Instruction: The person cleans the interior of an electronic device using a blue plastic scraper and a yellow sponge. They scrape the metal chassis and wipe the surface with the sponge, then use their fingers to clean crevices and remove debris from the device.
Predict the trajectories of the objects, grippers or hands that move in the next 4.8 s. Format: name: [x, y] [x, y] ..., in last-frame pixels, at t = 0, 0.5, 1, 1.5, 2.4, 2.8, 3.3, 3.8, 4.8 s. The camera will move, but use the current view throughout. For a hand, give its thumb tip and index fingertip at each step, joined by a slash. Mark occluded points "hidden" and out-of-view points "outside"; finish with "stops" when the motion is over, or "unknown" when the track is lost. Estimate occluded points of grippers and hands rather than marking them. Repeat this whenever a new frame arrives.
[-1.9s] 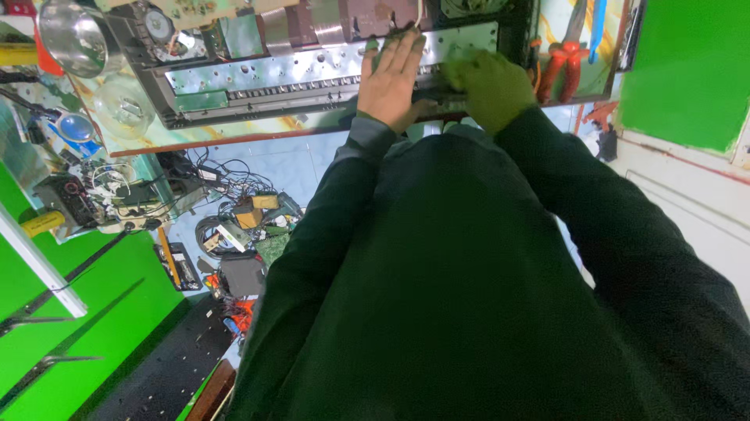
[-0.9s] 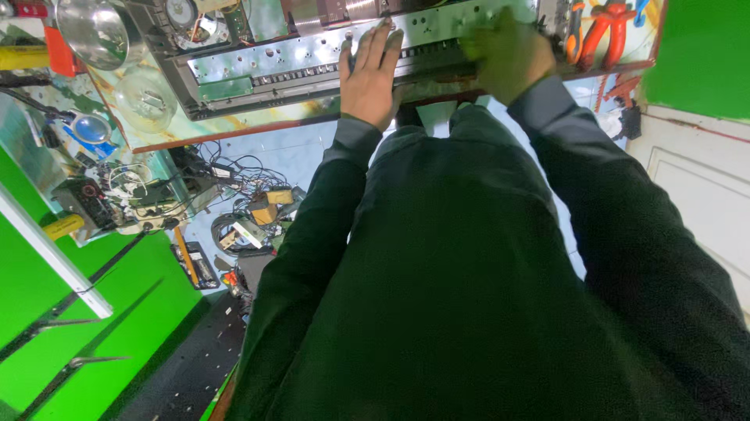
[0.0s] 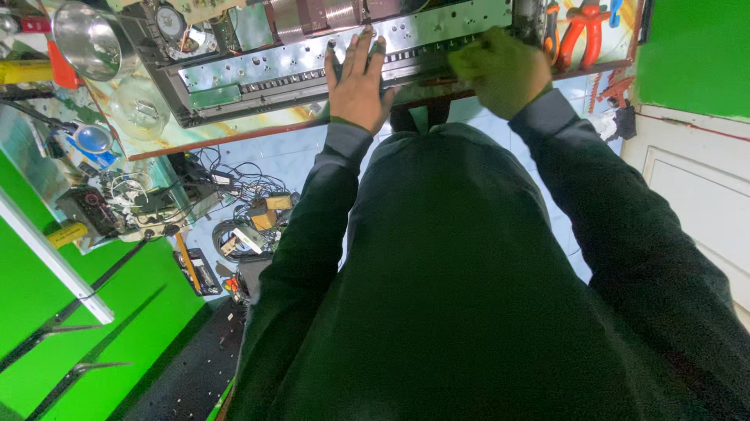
yellow sponge with green scouring side: [466, 62] [463, 53] [406, 80] [372, 83] [375, 88] [369, 65] [329, 85] [300, 94] [308, 98]
left hand: [395, 87]/[378, 38] [390, 91]/[376, 42] [395, 103]/[375, 48] [321, 107]/[315, 68] [315, 111]/[301, 75] [309, 110]/[297, 75] [296, 106]/[271, 67] [293, 111]/[272, 71] [267, 96]/[273, 76]
right hand: [481, 68]/[473, 56] [466, 67]/[471, 61] [426, 90]/[412, 67] [378, 87]/[381, 76] [380, 86]/[392, 100] [371, 71]/[374, 47] [360, 97]/[366, 101] [314, 100]/[297, 79] [327, 122]/[321, 105]

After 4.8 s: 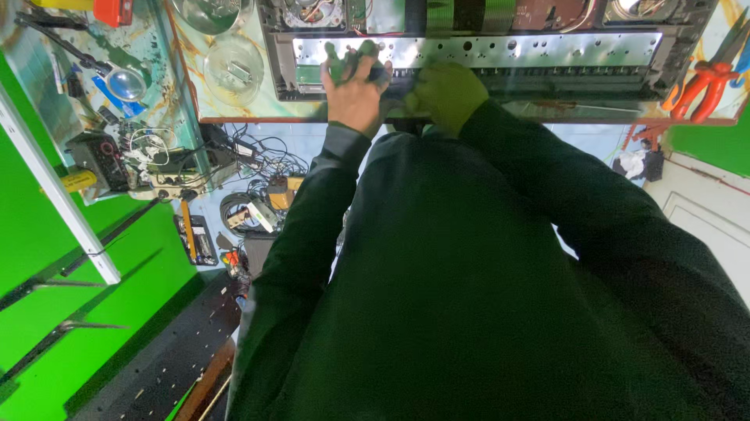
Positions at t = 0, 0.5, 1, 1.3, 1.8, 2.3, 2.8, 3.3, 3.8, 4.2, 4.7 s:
yellow sponge with green scouring side: [415, 99] [426, 99] [394, 95] hidden hidden hidden [403, 79] [397, 86] [401, 73] [422, 91] [433, 91]
left hand: [376, 90]/[389, 71] [359, 101]/[368, 90] [354, 105]/[356, 95] [354, 102]/[355, 100] [352, 103]/[352, 99] [351, 107]/[355, 98] [360, 106]/[355, 80] [370, 104]/[367, 81] [374, 87]/[372, 73] [366, 100]/[359, 85] [354, 98]/[357, 91]
right hand: [429, 127]/[425, 109] [444, 121]/[432, 100] [397, 103]/[401, 92] [422, 111]/[422, 94] [407, 103]/[414, 116] [425, 109]/[437, 124] [413, 83]/[409, 74] [428, 92]/[422, 78] [398, 87]/[417, 58] [432, 97]/[423, 75] [432, 102]/[438, 86]

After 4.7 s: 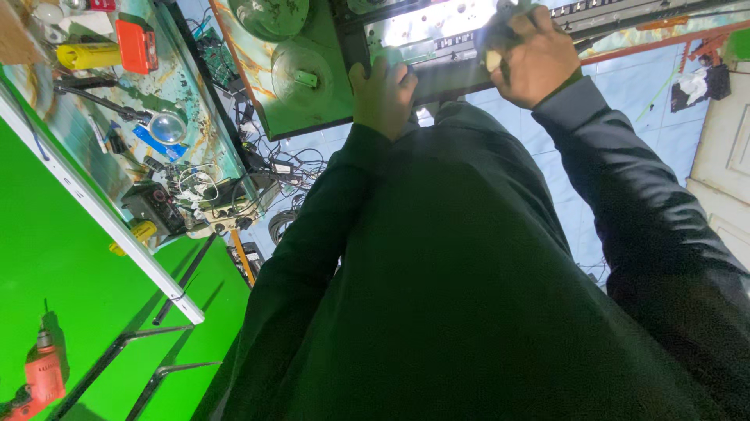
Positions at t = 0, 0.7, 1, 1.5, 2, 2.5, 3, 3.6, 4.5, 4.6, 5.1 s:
yellow sponge with green scouring side: [496, 57] [480, 61] [469, 54] [466, 61] [450, 72] [444, 73] [437, 68] [461, 52] [439, 73] [429, 71] [428, 83]
left hand: [407, 87]/[409, 78] [406, 70]/[397, 57] [406, 76]/[401, 54] [413, 51]/[412, 36] [409, 50]/[408, 38] [408, 51]/[407, 39] [405, 51]/[406, 34] [409, 48]/[410, 33] [395, 51]/[402, 37] stops
right hand: [497, 70]/[500, 50] [483, 73]/[479, 48] [479, 69]/[478, 32] [474, 74]/[472, 44] [461, 72]/[461, 67] [454, 68]/[458, 65] [449, 74]/[448, 61] [476, 60]/[467, 41] [446, 75]/[449, 61] [441, 91]/[448, 79] [450, 78]/[446, 72]

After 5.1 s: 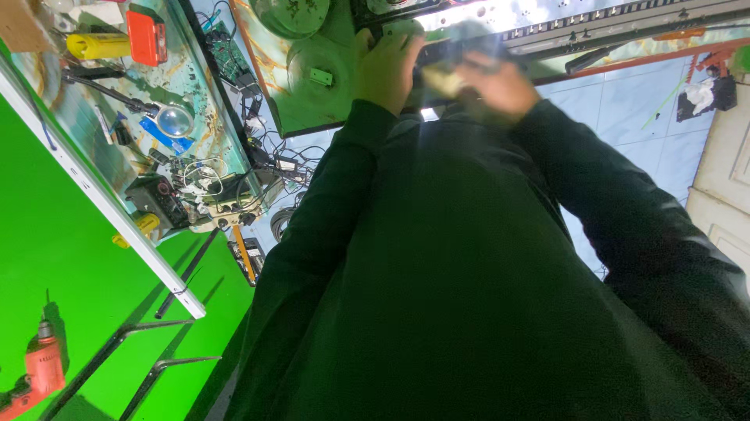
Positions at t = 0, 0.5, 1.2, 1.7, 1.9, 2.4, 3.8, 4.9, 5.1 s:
yellow sponge with green scouring side: [442, 80] [429, 74] [435, 73] [436, 68] [440, 75] [424, 79] [390, 50] [377, 50] [375, 46]
left hand: [407, 49]/[419, 35] [399, 50]/[412, 38] [401, 40]/[400, 34] [401, 46]/[398, 40] [401, 57]/[388, 53] [415, 75]/[381, 31] [406, 87]/[364, 27] [377, 91]/[357, 44] [369, 82]/[363, 47]
right hand: [464, 76]/[460, 69] [443, 81]/[439, 67] [441, 79]/[454, 71] [457, 73]/[461, 62] [458, 82]/[450, 62] [441, 75]/[438, 69] [401, 58]/[403, 34] [388, 64]/[385, 58] [383, 58]/[378, 53]

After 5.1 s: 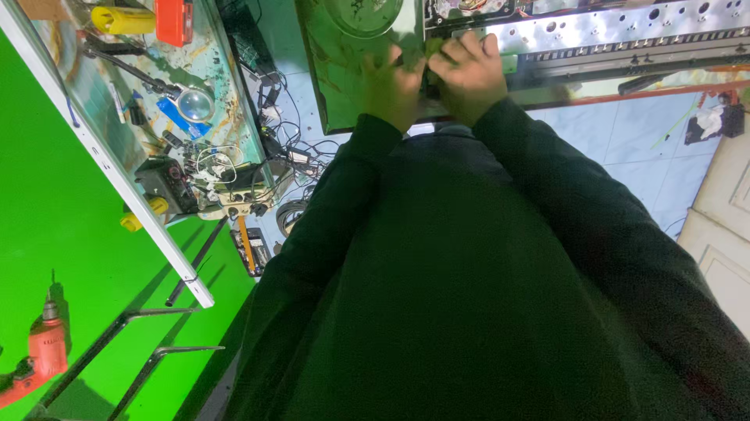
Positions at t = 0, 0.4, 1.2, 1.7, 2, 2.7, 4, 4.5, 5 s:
yellow sponge with green scouring side: [436, 56] [440, 45] [439, 44] [435, 39] [431, 44] [442, 58] [465, 53] [457, 75] [457, 74]
left hand: [421, 91]/[422, 56] [433, 97]/[422, 48] [432, 96]/[417, 47] [430, 98]/[416, 47] [430, 97]/[417, 52] [436, 86]/[426, 59] [448, 76]/[451, 38] [437, 65]/[426, 47] [422, 55]/[436, 29]
right hand: [442, 68]/[439, 63] [457, 67]/[456, 64] [459, 62]/[462, 59] [456, 54]/[455, 49] [448, 50]/[447, 46] [448, 68]/[448, 64] [489, 49]/[471, 42] [455, 84]/[458, 76] [465, 66]/[459, 73]

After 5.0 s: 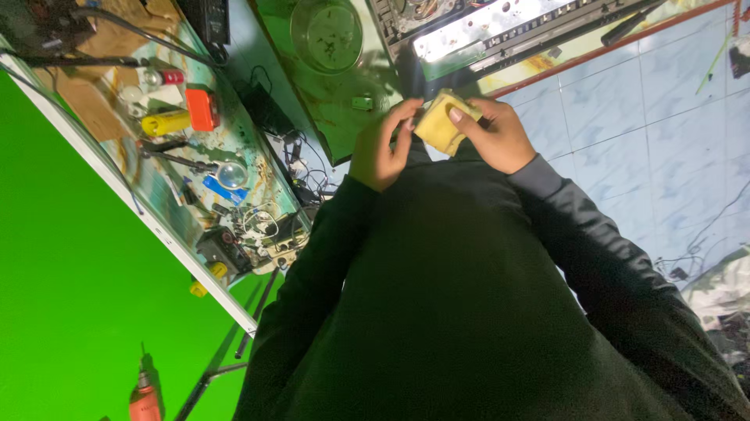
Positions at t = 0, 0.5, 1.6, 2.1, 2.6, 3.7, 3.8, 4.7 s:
yellow sponge with green scouring side: [446, 123] [531, 56] outside outside outside outside outside hidden
left hand: [411, 119]/[417, 97] [502, 61]/[496, 61] outside outside outside outside outside outside
right hand: [453, 114]/[451, 118] [556, 66]/[570, 64] outside outside outside outside outside outside

